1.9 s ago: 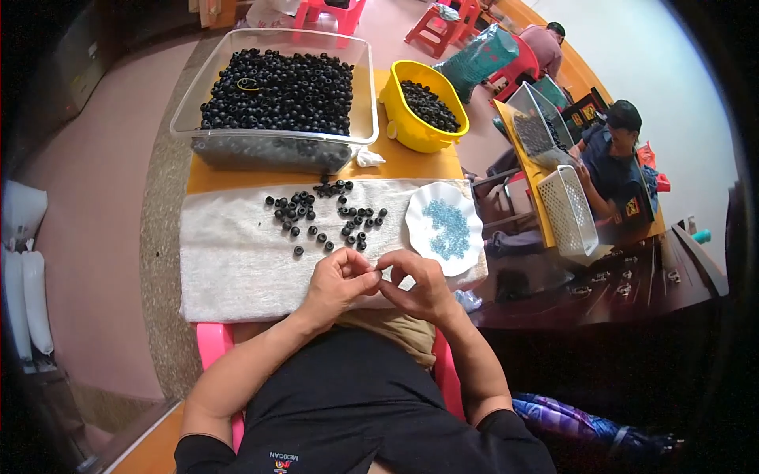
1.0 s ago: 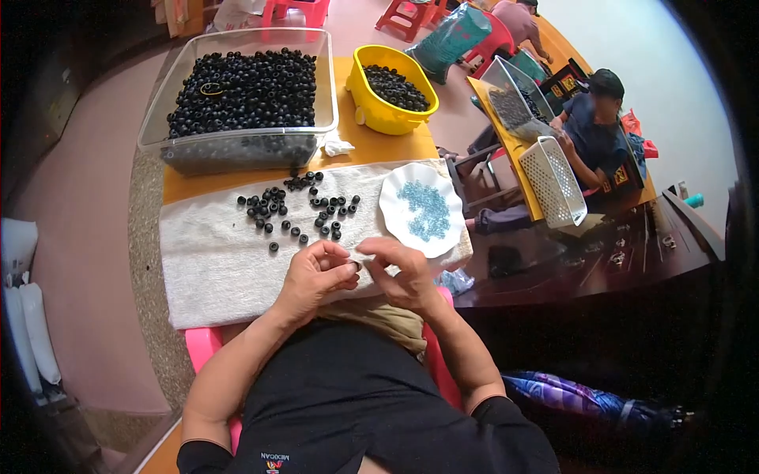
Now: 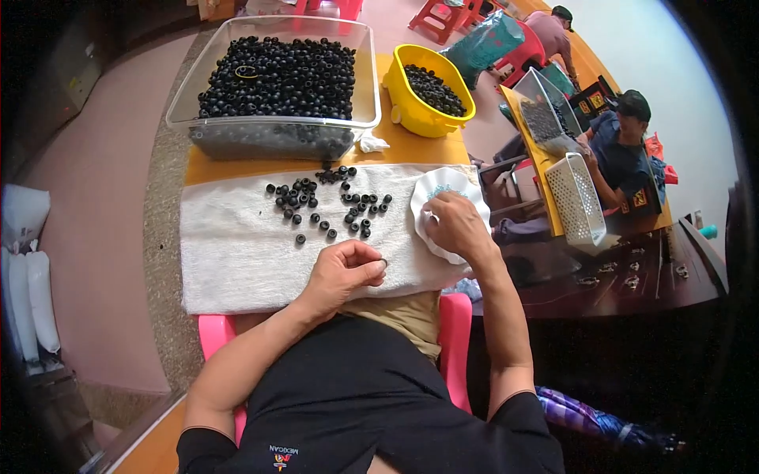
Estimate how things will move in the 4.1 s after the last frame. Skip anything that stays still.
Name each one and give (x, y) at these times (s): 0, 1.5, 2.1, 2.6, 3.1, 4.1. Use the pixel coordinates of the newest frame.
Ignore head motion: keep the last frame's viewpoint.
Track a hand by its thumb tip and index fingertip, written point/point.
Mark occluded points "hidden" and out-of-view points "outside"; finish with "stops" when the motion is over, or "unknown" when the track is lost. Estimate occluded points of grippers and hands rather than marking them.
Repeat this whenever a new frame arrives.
right hand: (433, 218)/(429, 212) (379, 267)/(384, 251) (395, 238)/(391, 228) (350, 201)/(349, 185) (362, 204)/(354, 198) (383, 216)/(379, 210)

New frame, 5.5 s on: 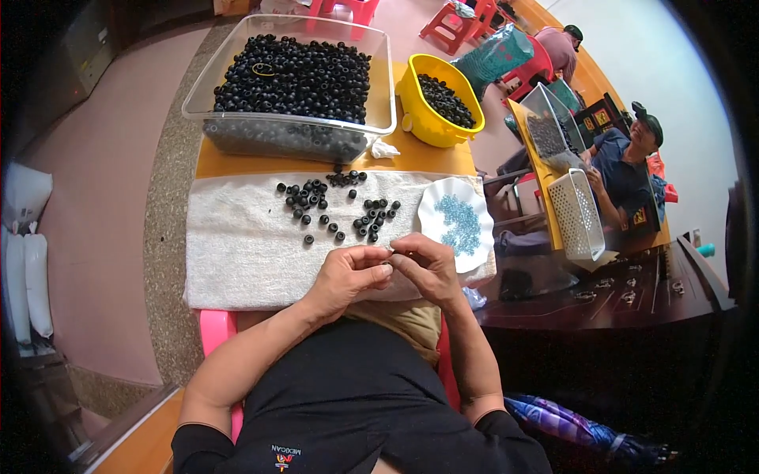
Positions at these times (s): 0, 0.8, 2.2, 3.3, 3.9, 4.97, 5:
right hand: (396, 260)/(395, 253) (395, 264)/(397, 258) (406, 269)/(403, 265) (398, 270)/(396, 264) (395, 275)/(396, 258) stops

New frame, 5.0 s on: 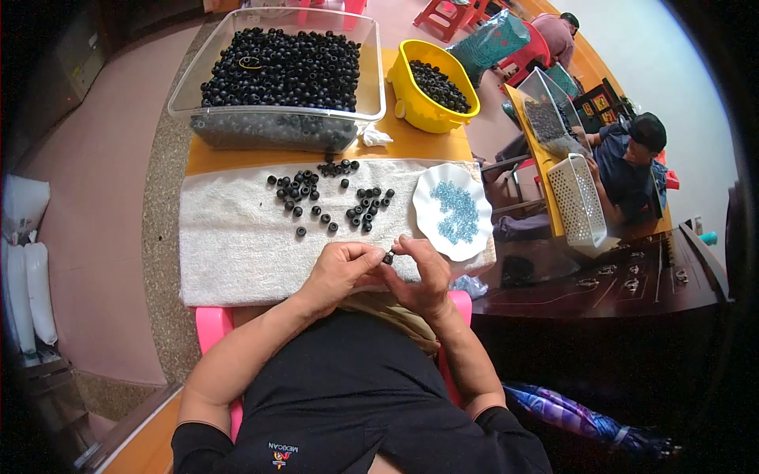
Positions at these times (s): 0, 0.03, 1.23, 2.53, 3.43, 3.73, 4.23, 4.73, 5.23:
black plastic bead: hidden hidden hidden hidden hidden (371, 212) (377, 245) (378, 251) (380, 257)
left hand: (379, 251)/(386, 259) (379, 252)/(388, 261) (376, 247)/(384, 258) (380, 251)/(386, 253) (383, 254)/(387, 256) (373, 243)/(384, 246) (368, 239)/(380, 244) (371, 242)/(376, 249) (374, 247)/(377, 251)
right hand: (387, 263)/(403, 237) (387, 263)/(403, 237) (382, 261)/(393, 237) (423, 142)/(424, 135) (359, 199)/(355, 188) (376, 223)/(378, 210) (377, 256)/(379, 239) (378, 260)/(382, 245) (446, 216)/(448, 206)

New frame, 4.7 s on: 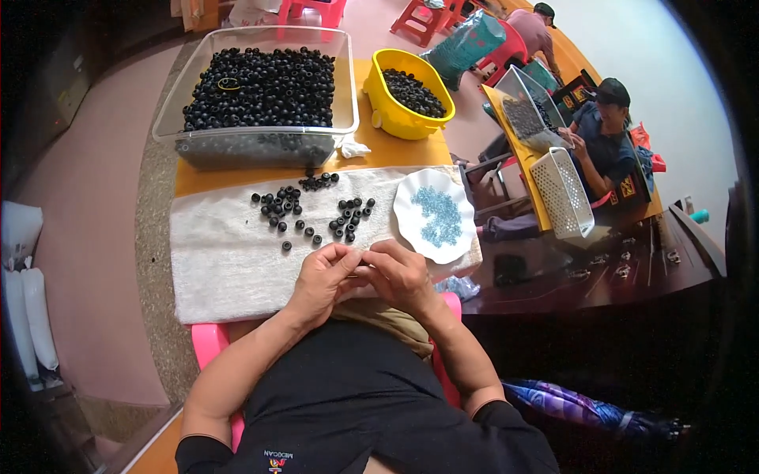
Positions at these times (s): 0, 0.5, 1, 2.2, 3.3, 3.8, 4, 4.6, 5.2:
tiny translucent blue ring: hidden hidden hidden hidden (428, 230) (428, 228) (427, 226) (426, 226) (416, 252)
left hand: (355, 252)/(361, 258) (358, 256)/(362, 259) (360, 258)/(363, 262) (362, 261)/(363, 262) (428, 232)/(426, 236) (427, 233)/(426, 233) (425, 232)/(423, 233) (422, 227)/(420, 232) (408, 254)/(408, 256)
right hand: (363, 268)/(365, 253) (429, 220)/(430, 210) (425, 220)/(427, 216) (428, 219)/(426, 212) (432, 241)/(432, 233) (431, 233)/(429, 225) (431, 233)/(429, 224) (429, 234)/(431, 222) (421, 255)/(419, 248)

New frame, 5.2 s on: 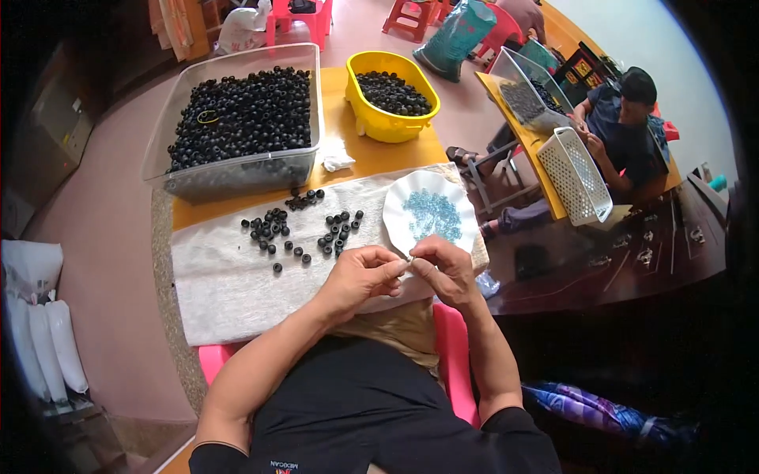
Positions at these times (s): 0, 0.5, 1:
tiny translucent blue ring: (409, 261) (392, 279) (367, 264)
left hand: (399, 264)/(402, 266) (387, 280)/(385, 276) (363, 270)/(361, 268)
right hand: (416, 263)/(413, 256) (399, 283)/(396, 275) (378, 284)/(365, 267)

